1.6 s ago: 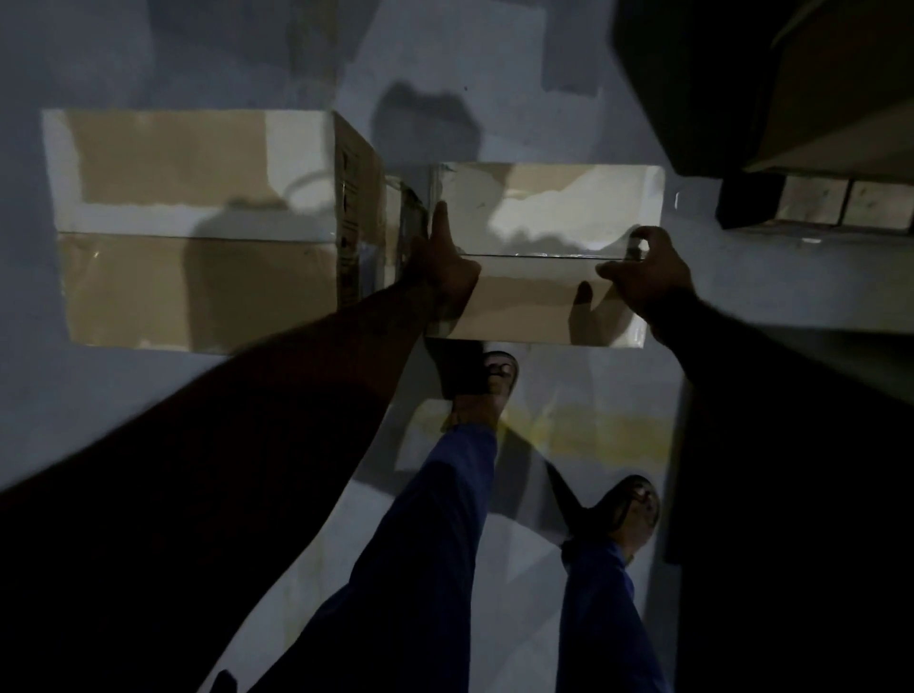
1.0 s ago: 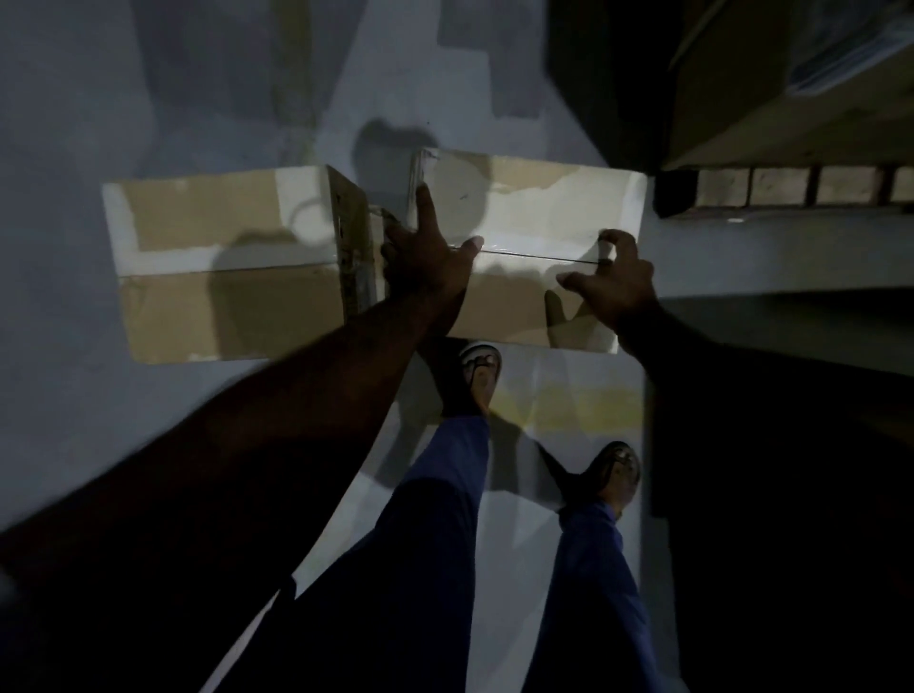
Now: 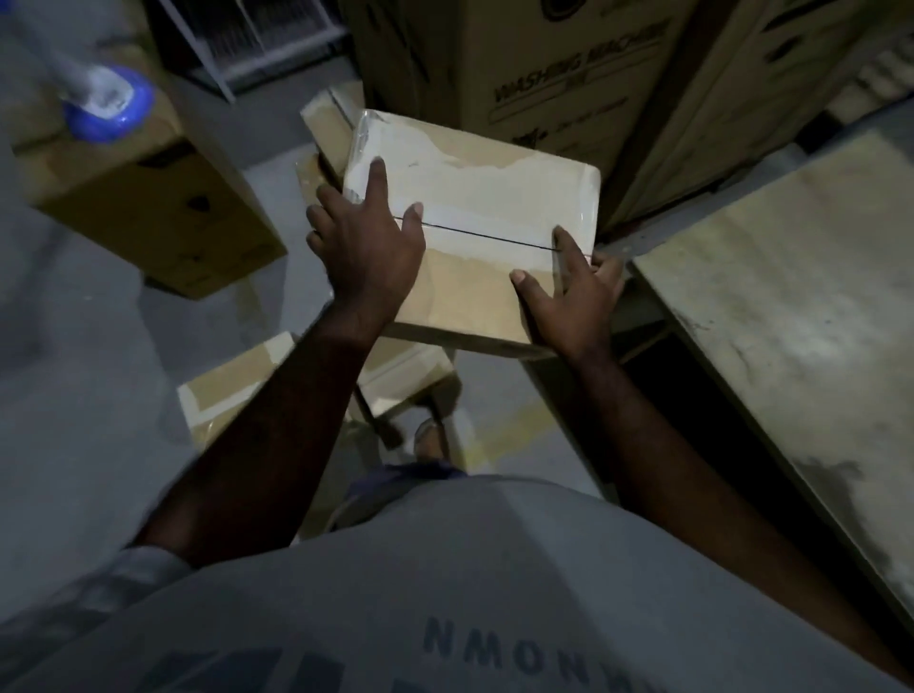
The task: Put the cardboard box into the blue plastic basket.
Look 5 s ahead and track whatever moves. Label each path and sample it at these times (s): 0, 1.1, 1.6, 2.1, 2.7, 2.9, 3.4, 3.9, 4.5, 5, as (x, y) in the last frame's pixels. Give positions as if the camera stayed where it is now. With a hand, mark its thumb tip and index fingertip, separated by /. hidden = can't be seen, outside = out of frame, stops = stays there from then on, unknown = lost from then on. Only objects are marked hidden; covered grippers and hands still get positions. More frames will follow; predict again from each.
taped PICO cardboard box: (474, 233) outside outside outside outside outside outside outside outside outside
left hand: (416, 207)/(369, 166) outside outside outside outside outside (912, 370)/outside outside outside outside
right hand: (519, 272)/(559, 232) outside outside outside outside outside outside outside outside outside

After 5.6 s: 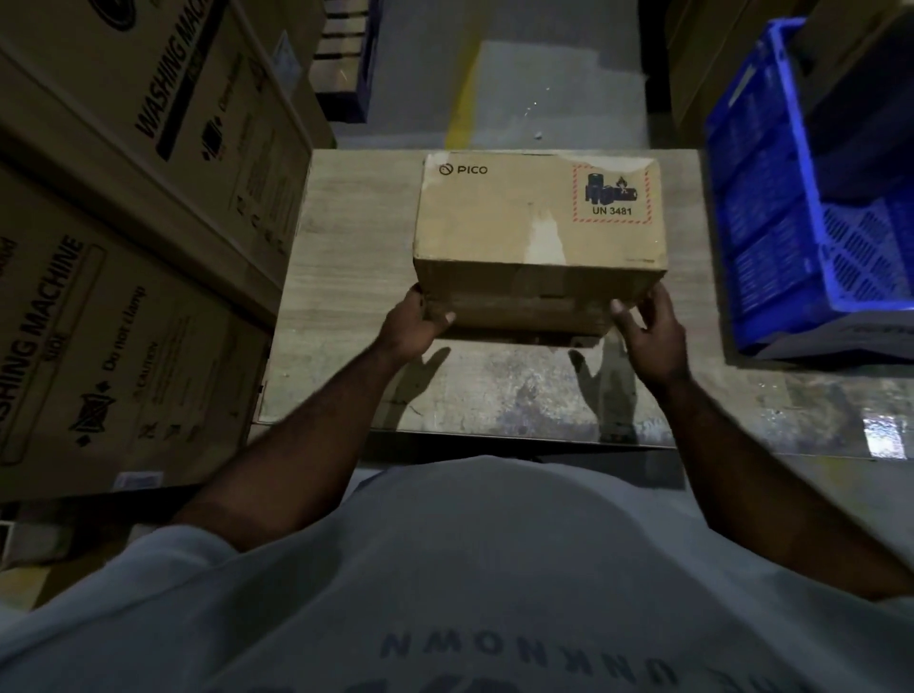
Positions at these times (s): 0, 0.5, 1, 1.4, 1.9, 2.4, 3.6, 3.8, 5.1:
taped PICO cardboard box: (540, 243) (537, 240) (529, 250) (523, 286) (522, 289) (522, 284) (526, 285) (525, 287) (524, 312)
left hand: (455, 315)/(433, 288) (475, 298)/(436, 274) (455, 252)/(433, 227) (453, 294)/(430, 258) (430, 317)/(395, 283) (444, 348)/(427, 334) (436, 260)/(405, 249) (420, 281)/(405, 267) (444, 310)/(422, 283)
right hand: (612, 302)/(634, 276) (601, 304)/(619, 279) (621, 247)/(646, 211) (603, 273)/(608, 249) (633, 286)/(646, 264) (614, 345)/(603, 340) (617, 300)/(625, 271) (629, 308)/(635, 278) (613, 317)/(610, 299)

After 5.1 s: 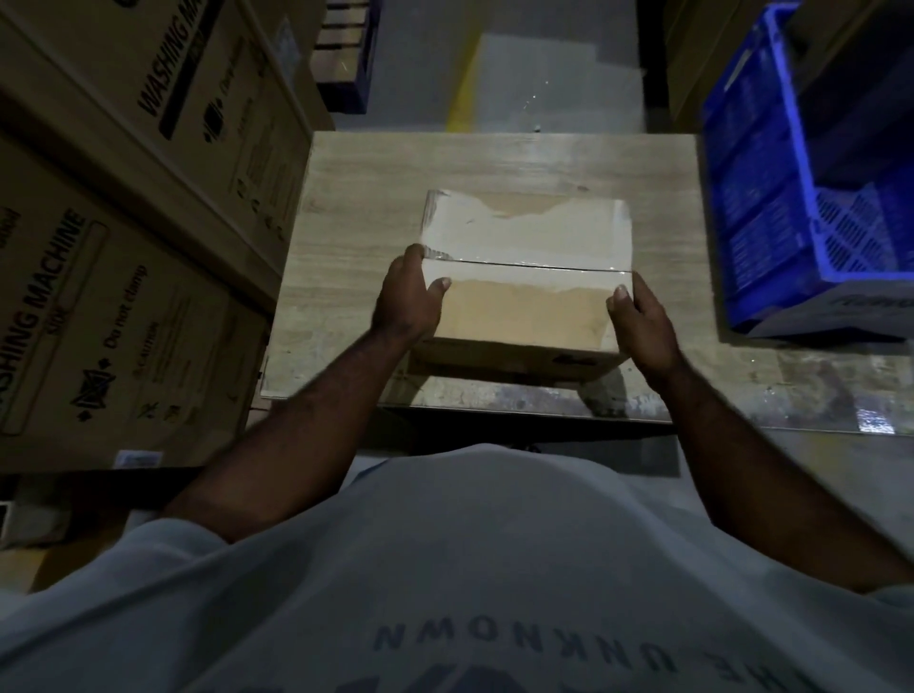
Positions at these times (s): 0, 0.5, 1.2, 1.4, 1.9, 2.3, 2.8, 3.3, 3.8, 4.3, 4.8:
taped PICO cardboard box: (524, 283) (526, 273) (546, 225) (550, 216) (560, 210) (566, 211) (572, 211) (537, 180) (480, 216) (528, 227) (533, 225)
left hand: (446, 281)/(425, 255) (472, 292)/(400, 235) (479, 314)/(471, 315) (417, 253)/(426, 253) (550, 222)/(519, 164) (554, 223)/(520, 158) (580, 245)/(543, 162) (507, 191)/(475, 168) (398, 196)/(392, 184) (444, 224)/(433, 208) (468, 227)/(426, 175)
right hand: (611, 284)/(609, 271) (591, 290)/(602, 260) (583, 283)/(531, 220) (567, 253)/(557, 229) (620, 192)/(625, 168) (628, 212)/(680, 166) (655, 209)/(684, 162) (589, 114)/(605, 75) (566, 216)/(596, 187) (614, 206)/(627, 196) (641, 218)/(636, 212)

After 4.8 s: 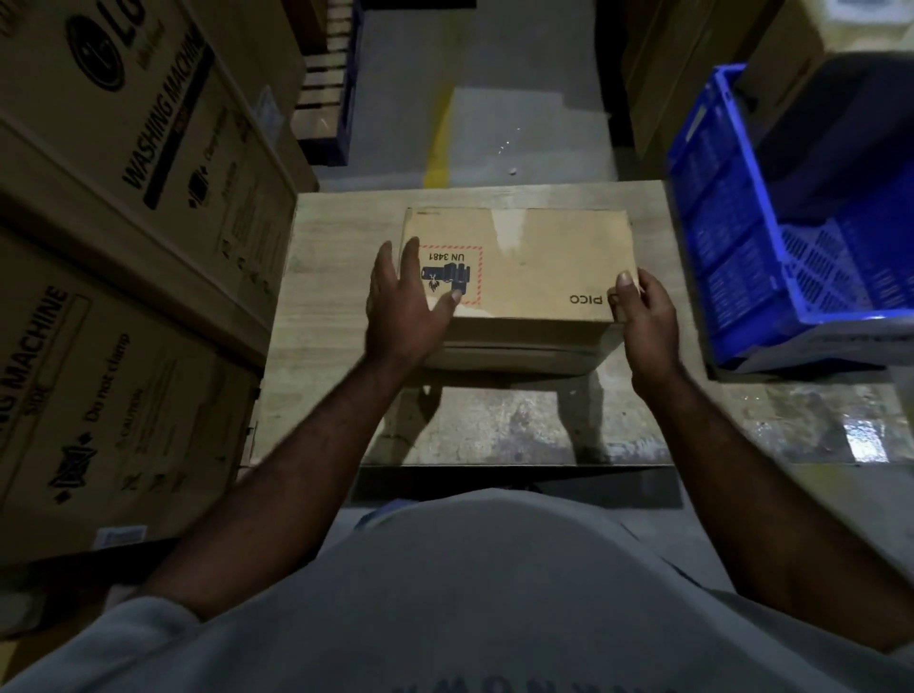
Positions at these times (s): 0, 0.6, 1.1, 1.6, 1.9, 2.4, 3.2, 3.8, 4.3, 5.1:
taped PICO cardboard box: (517, 287) (538, 243) (509, 246) (473, 253) (502, 244) (543, 264) (509, 294) (519, 284) (511, 295) (512, 295)
left hand: (453, 292)/(410, 244) (491, 274)/(446, 253) (423, 207)/(438, 205) (398, 229)/(397, 209) (419, 231)/(421, 218) (424, 258)/(444, 272) (402, 278)/(408, 279) (417, 346)/(403, 335) (426, 380)/(403, 345) (475, 387)/(438, 302)
right hand: (621, 277)/(616, 270) (586, 233)/(625, 165) (474, 270)/(478, 203) (552, 230)/(588, 195) (576, 219)/(595, 184) (492, 261)/(489, 219) (592, 272)/(598, 259) (593, 348)/(621, 328) (596, 383)/(610, 350) (566, 393)/(587, 316)

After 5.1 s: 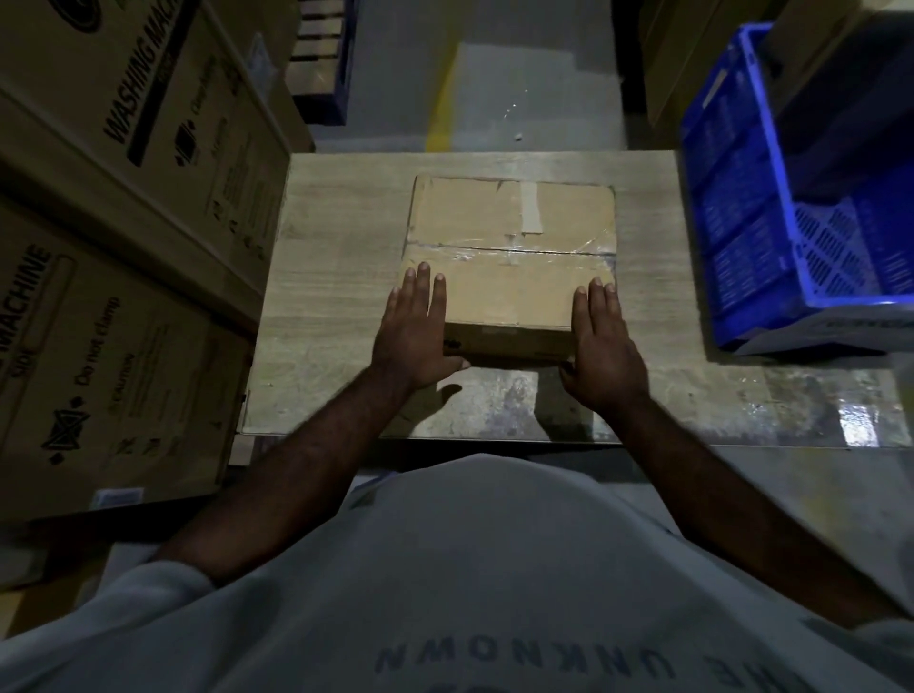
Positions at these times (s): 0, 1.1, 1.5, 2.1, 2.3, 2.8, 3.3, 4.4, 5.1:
taped PICO cardboard box: (511, 269) (512, 267) (510, 265) (513, 266) (514, 272) (516, 242) (516, 260) (514, 278) (513, 279)
left hand: (470, 362)/(435, 274) (474, 261)/(431, 210) (485, 260)/(433, 212) (458, 252)/(420, 228) (458, 238)/(414, 227) (433, 234)/(393, 227) (427, 308)/(392, 275) (470, 346)/(433, 272) (479, 349)/(433, 276)
right hand: (562, 371)/(588, 292) (553, 251)/(597, 204) (549, 249)/(595, 206) (574, 245)/(608, 232) (573, 228)/(604, 236) (651, 212)/(630, 220) (646, 260)/(630, 274) (579, 347)/(591, 279) (568, 351)/(588, 285)

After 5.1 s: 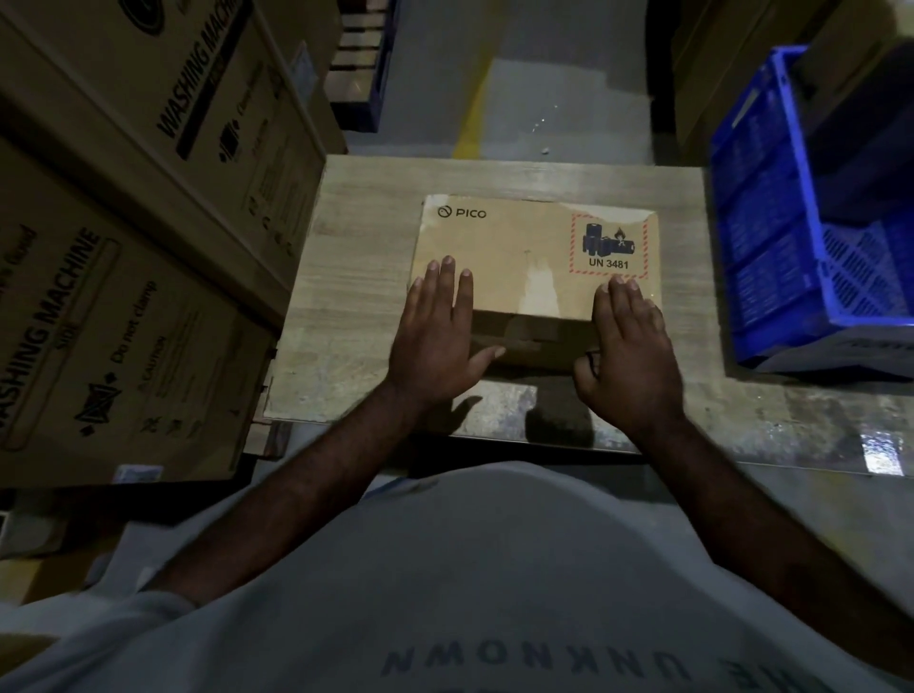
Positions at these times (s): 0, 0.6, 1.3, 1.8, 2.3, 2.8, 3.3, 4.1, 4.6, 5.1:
taped PICO cardboard box: (536, 279) (535, 277) (531, 276) (536, 280) (521, 238) (523, 259) stops
left hand: (498, 345)/(458, 272) (494, 237)/(451, 198) (500, 249)/(456, 208) (484, 240)/(438, 203) (455, 271)/(414, 238) (449, 335)/(433, 305) (472, 336)/(448, 253) (497, 338)/(450, 257) (484, 259)/(450, 213) (486, 235)/(460, 183)
right hand: (586, 352)/(609, 289) (577, 243)/(615, 206) (578, 245)/(604, 228) (610, 235)/(642, 205) (608, 272)/(638, 248) (606, 334)/(624, 307) (560, 331)/(593, 260) (565, 344)/(592, 261) (575, 295)/(588, 224) (559, 220)/(594, 184)

